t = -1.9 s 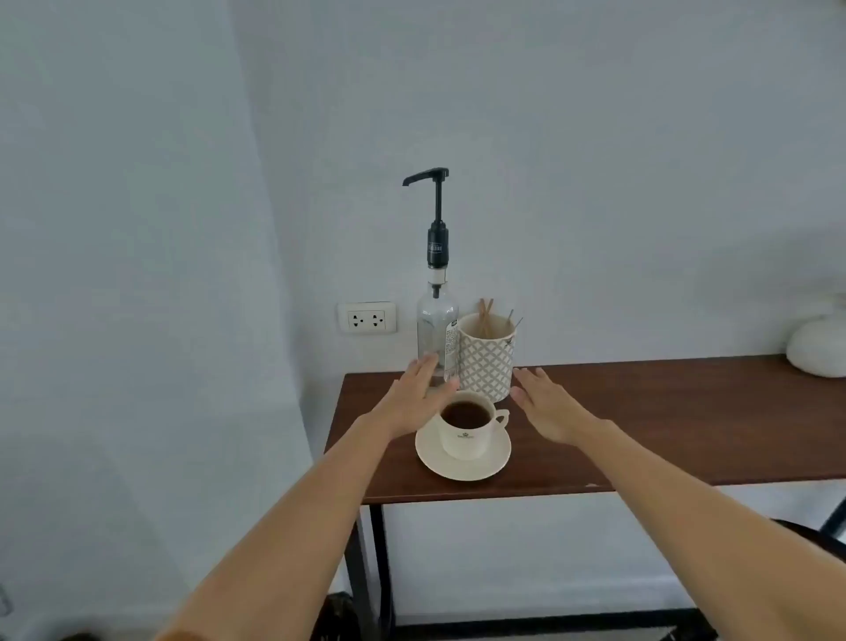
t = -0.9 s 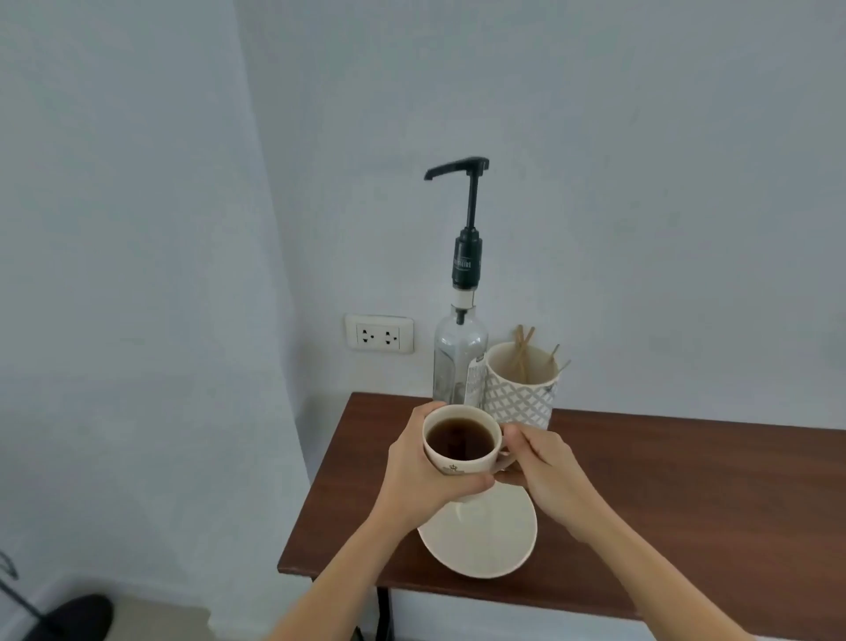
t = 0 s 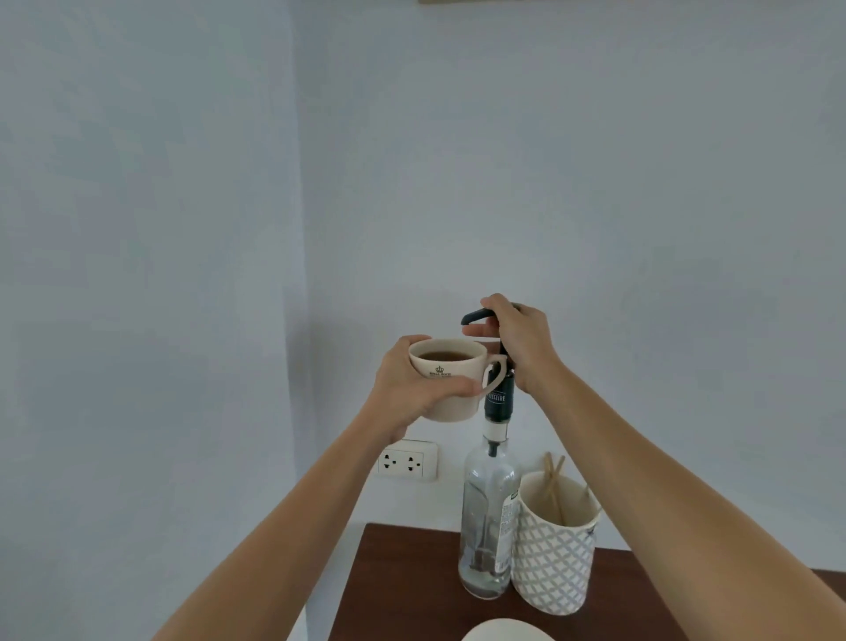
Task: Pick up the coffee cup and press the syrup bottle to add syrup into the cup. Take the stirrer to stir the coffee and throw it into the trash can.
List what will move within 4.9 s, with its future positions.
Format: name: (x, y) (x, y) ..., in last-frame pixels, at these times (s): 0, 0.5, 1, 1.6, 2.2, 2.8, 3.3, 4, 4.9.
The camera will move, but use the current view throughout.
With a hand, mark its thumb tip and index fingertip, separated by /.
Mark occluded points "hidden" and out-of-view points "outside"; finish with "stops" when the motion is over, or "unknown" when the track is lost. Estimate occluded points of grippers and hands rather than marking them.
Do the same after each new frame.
white coffee cup: (449, 377) (454, 371) (454, 376) (456, 373) (459, 371) (459, 376) (459, 395) (510, 607) outside
left hand: (482, 390)/(443, 345) (487, 383)/(451, 338) (487, 387)/(452, 345) (492, 383)/(454, 340) (493, 382)/(456, 337) (495, 389)/(457, 343) (495, 414)/(456, 361) outside/(494, 566) outside/(525, 621)
right hand: (483, 305)/(475, 326) (484, 309)/(475, 328) (487, 315)/(480, 334) (489, 303)/(488, 325) (492, 311)/(486, 328) (495, 320)/(490, 338) (527, 354)/(513, 384) (564, 589)/(531, 587) (595, 520)/(608, 513)

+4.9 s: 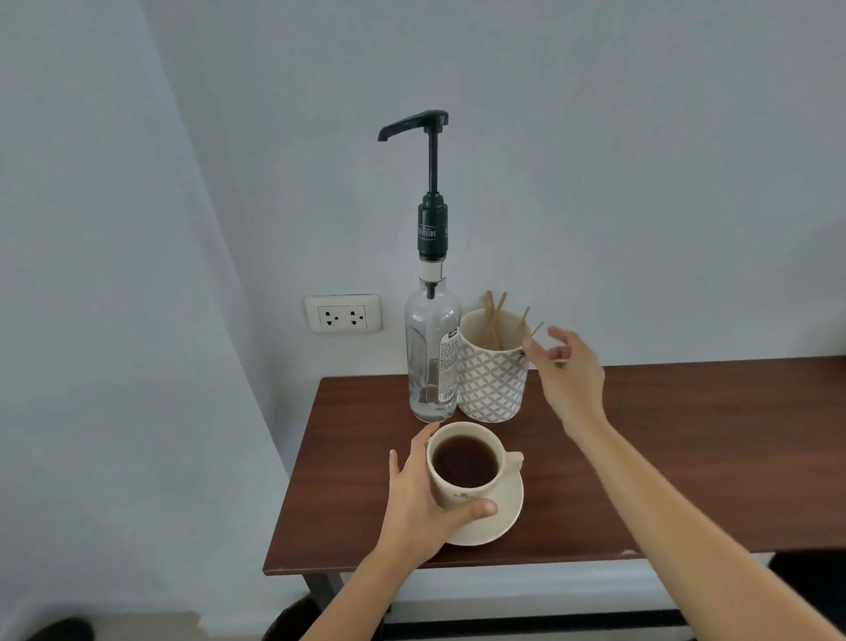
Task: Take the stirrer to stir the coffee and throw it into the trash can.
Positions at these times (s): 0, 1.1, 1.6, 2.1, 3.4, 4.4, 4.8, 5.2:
wooden stirrer: (535, 332) (464, 424) (494, 427) (471, 447) (476, 443) (500, 416) (520, 425) (501, 380)
left hand: (502, 507)/(461, 426) (497, 503)/(456, 430) (500, 504)/(457, 428) (499, 504)/(454, 425) (497, 502)/(454, 425) (498, 503)/(455, 427) (503, 509)/(454, 424) (345, 466)/(318, 432)
right hand: (528, 341)/(541, 335) (479, 385)/(482, 411) (496, 380)/(508, 413) (492, 390)/(492, 424) (485, 382)/(491, 417) (548, 367)/(531, 391) (568, 359)/(550, 389) (589, 328)/(549, 356)

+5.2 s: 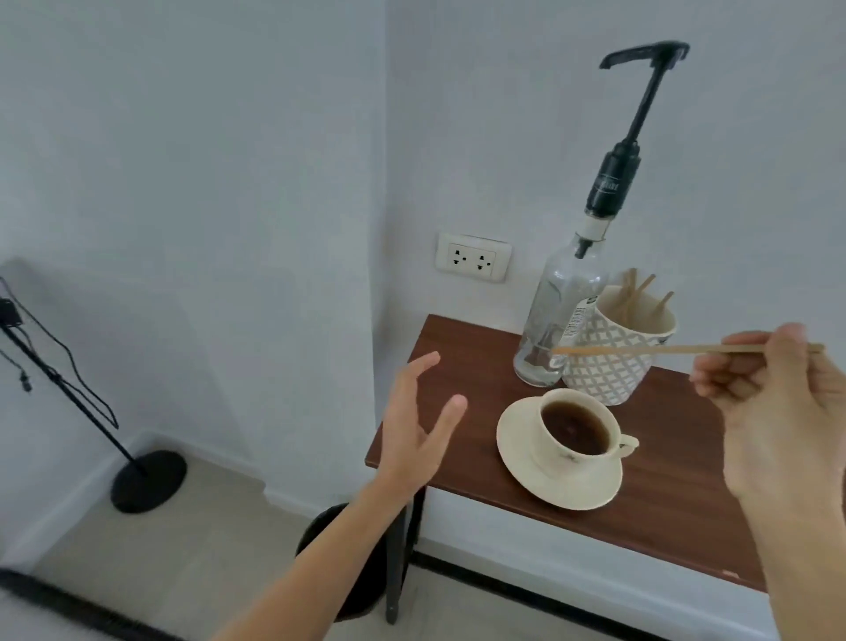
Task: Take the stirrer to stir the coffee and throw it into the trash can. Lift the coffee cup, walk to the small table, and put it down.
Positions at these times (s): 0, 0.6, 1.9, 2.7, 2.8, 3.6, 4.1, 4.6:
white coffee cup: (575, 434) (575, 434) (575, 434) (561, 434) (563, 436) (575, 509) (534, 578) outside
white saucer: (556, 456) (556, 456) (556, 456) (553, 471) (553, 473) (561, 539) (525, 612) outside
wooden stirrer: (685, 349) (293, 427) hidden hidden hidden hidden hidden hidden
left hand: (464, 393)/(440, 356) (286, 340)/(262, 326) (531, 463)/(495, 382) (578, 481)/(545, 384) (574, 494)/(543, 394) (552, 551)/(528, 449) outside/(460, 547) outside
right hand: (800, 323)/(738, 342) (323, 408)/(307, 423) (648, 492)/(634, 496) (596, 469)/(610, 442) (596, 475)/(608, 455) (601, 571)/(624, 530) outside/(596, 572) outside

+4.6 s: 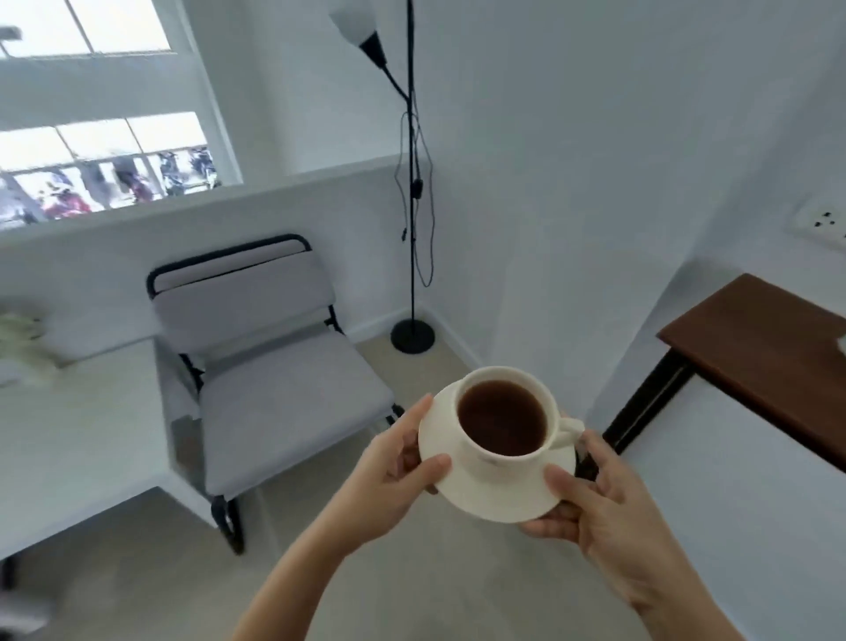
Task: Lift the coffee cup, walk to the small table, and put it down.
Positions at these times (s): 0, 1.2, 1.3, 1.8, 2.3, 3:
white coffee cup: (504, 423) outside outside outside (10, 444) (32, 459)
white saucer: (496, 457) outside outside outside (17, 448) (36, 464)
left hand: (444, 457)/(437, 395) outside outside outside outside (13, 483)/(9, 464)
right hand: (543, 474)/(546, 422) outside outside outside (41, 446)/(55, 423) (63, 458)/(70, 438)

